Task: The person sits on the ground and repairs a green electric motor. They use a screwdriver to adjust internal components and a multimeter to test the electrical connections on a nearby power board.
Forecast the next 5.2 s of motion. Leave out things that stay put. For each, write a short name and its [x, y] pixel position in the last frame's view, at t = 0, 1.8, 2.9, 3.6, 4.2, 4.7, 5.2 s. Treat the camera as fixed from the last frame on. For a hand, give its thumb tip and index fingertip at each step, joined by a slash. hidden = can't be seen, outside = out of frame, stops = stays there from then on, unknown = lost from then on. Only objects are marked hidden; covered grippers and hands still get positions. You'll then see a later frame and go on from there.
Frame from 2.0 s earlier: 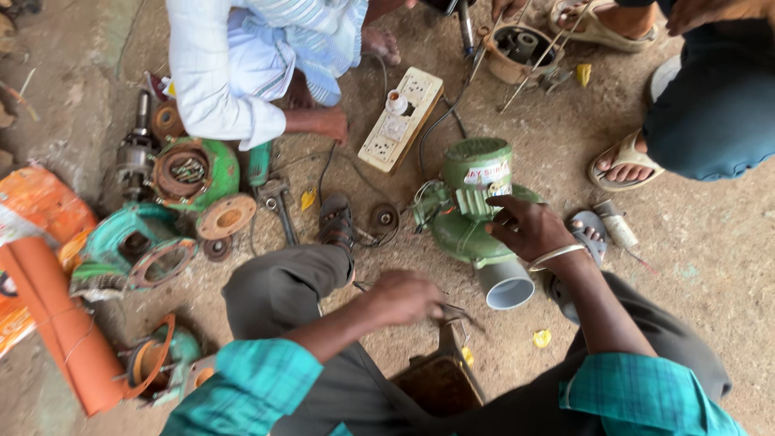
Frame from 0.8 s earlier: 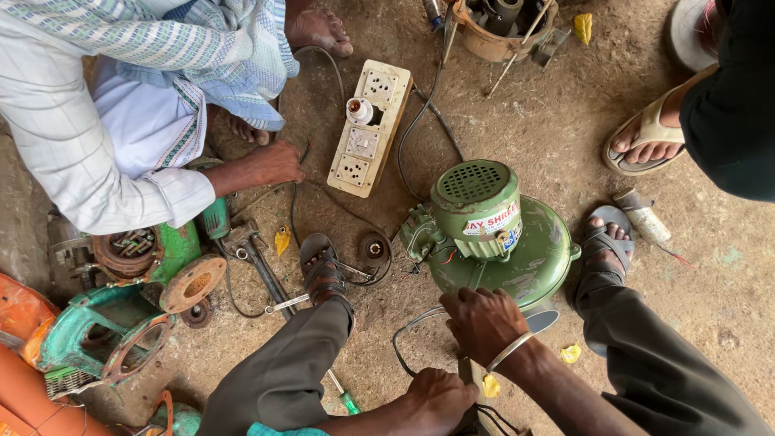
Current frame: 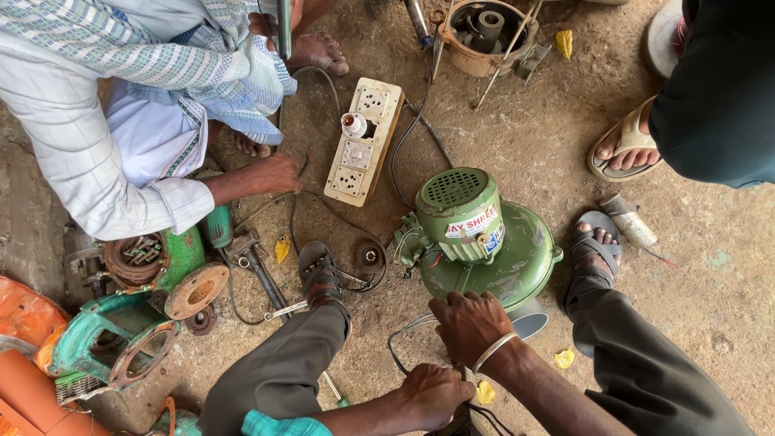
left hand: [443, 397]/[448, 403] [437, 294]/[438, 287] [437, 370]/[433, 369] outside outside outside outside
right hand: [440, 329]/[443, 310] [444, 294]/[441, 273] [457, 303]/[454, 295] outside outside outside unknown

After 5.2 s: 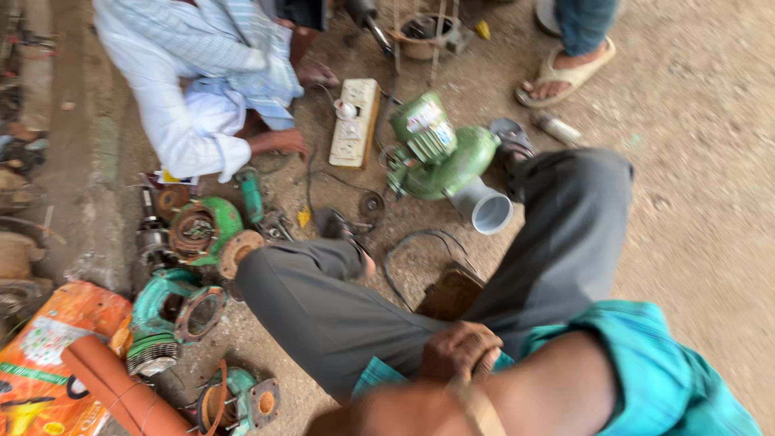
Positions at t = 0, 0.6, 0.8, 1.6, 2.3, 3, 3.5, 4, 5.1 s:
cream power board with bulb holder: [354, 124] [354, 124] [354, 124] [357, 119] [349, 164] [345, 188] [344, 197] [317, 202] [400, 207]
yellow tester screwdriver: hidden [438, 139] [437, 130] [429, 158] [423, 183] [427, 166] [433, 124] [438, 98] [432, 126]
left hand: [495, 349]/[495, 343] [408, 253]/[407, 239] [375, 209]/[370, 203] [371, 161]/[326, 138] [357, 207]/[320, 173] [353, 206]/[314, 181] [326, 192]/[313, 211] [297, 220]/[280, 221] [348, 246]/[350, 239]

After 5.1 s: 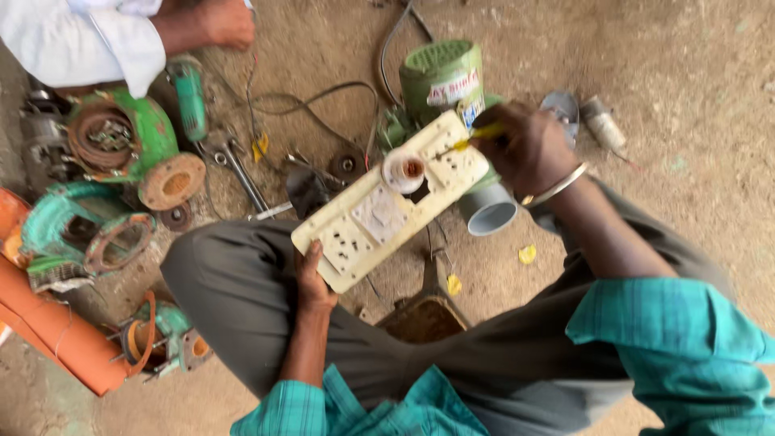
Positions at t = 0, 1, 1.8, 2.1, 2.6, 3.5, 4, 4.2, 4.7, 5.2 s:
cream power board with bulb holder: [390, 201] [393, 206] [396, 206] [396, 206] [396, 204] [411, 181] [409, 174] [412, 177] [406, 187] [409, 189]
yellow tester screwdriver: [470, 140] [447, 163] [444, 171] [442, 174] [436, 169] [457, 139] [470, 108] [475, 113] [475, 119] outside
left hand: [315, 245]/[318, 225] [298, 240]/[322, 229] [304, 240]/[326, 229] [302, 238]/[327, 228] [305, 235]/[328, 227] [331, 206]/[340, 204] [331, 192]/[342, 198] [331, 195]/[343, 190] stops
right hand: [472, 141]/[479, 126] [457, 171]/[452, 151] [453, 181]/[453, 164] [439, 181]/[460, 183] [426, 176]/[453, 170] [450, 152]/[463, 139] [467, 116]/[481, 109] [476, 120]/[481, 114] [470, 126]/[477, 114] outside

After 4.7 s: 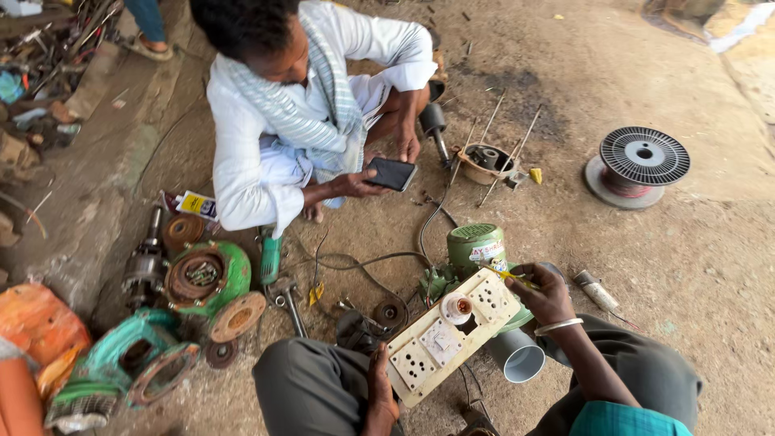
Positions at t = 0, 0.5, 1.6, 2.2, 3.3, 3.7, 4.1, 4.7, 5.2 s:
cream power board with bulb holder: [451, 335] [454, 336] [455, 344] [449, 345] [452, 344] [453, 344] [455, 345] [439, 346] [343, 266]
yellow tester screwdriver: [511, 277] [500, 159] hidden [574, 283] [522, 295] [492, 298] [505, 290] [563, 284] [533, 238]
left hand: [382, 341]/[393, 342] [386, 341]/[390, 340] [386, 358]/[389, 356] [373, 359]/[393, 355] [379, 361]/[393, 357] [378, 363]/[396, 361] [379, 363]/[393, 362] [376, 362]/[371, 361] [345, 281]/[306, 268]
right hand: [509, 281]/[511, 275] [500, 153]/[502, 143] unknown

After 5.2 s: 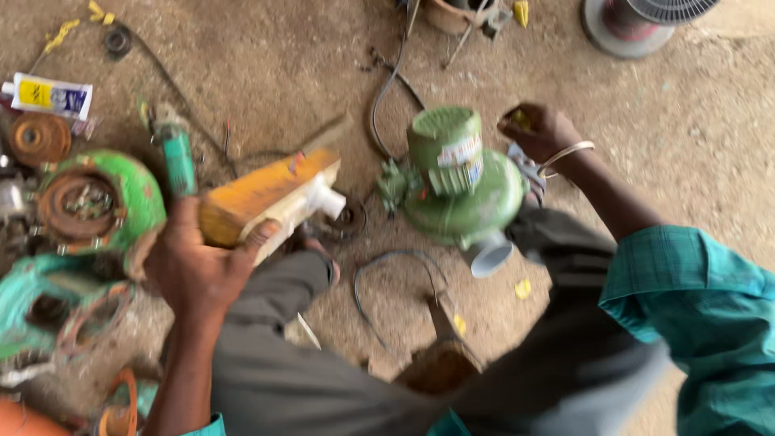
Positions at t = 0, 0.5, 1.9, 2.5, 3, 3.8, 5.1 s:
cream power board with bulb holder: [269, 206] [275, 135] [286, 136] [268, 160] [279, 150] [278, 134] [278, 134]
yellow tester screwdriver: [519, 120] [526, 140] [571, 120] [549, 161] [564, 236] [529, 233] [536, 252]
left hand: [276, 226]/[214, 212] [239, 135]/[224, 136] [254, 159]/[236, 159] [235, 162]/[247, 160] [216, 151]/[219, 161] [406, 177]/[404, 178] [397, 161]/[395, 158]
right hand: [504, 126]/[509, 125] [498, 93]/[489, 102] [507, 88]/[507, 84] [508, 122]/[507, 124] [547, 218]/[543, 215] [511, 211]/[515, 211] [505, 233]/[503, 215]

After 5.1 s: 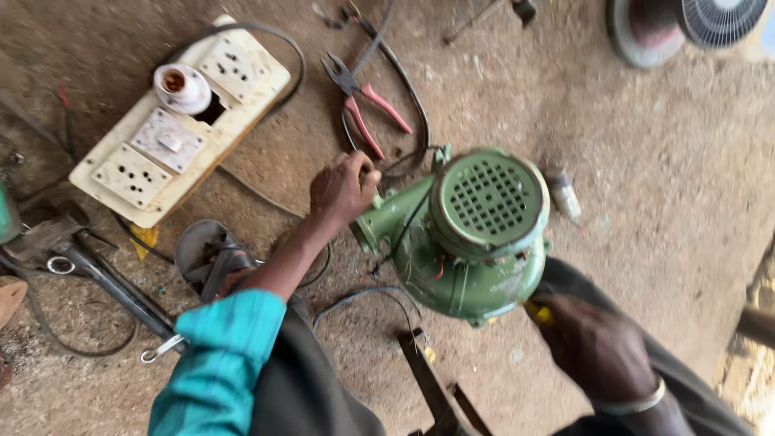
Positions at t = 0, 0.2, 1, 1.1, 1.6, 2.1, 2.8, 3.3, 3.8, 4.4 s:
yellow tester screwdriver: [540, 314] [476, 345] [403, 322] [405, 329] [419, 312] stops
red-handled pliers: [361, 103] [365, 99] [352, 177] [404, 279] outside [542, 366] [549, 319] [568, 315] [560, 304] [581, 322]
left hand: [376, 177]/[371, 169] [352, 133]/[368, 119] [347, 206]/[347, 190] [373, 308]/[393, 299] outside [534, 311]/[513, 278] [543, 266]/[523, 247] [550, 254]/[545, 259] [577, 262]/[556, 256] [580, 260]/[589, 283]
right hand: [540, 328]/[535, 300] [487, 354]/[470, 334] [428, 359]/[416, 335] [454, 344]/[428, 330] [573, 397]/[524, 391] [509, 356]/[510, 354] [554, 329]/[524, 311] [610, 347]/[561, 296] [566, 362]/[577, 294] [644, 367]/[572, 343]

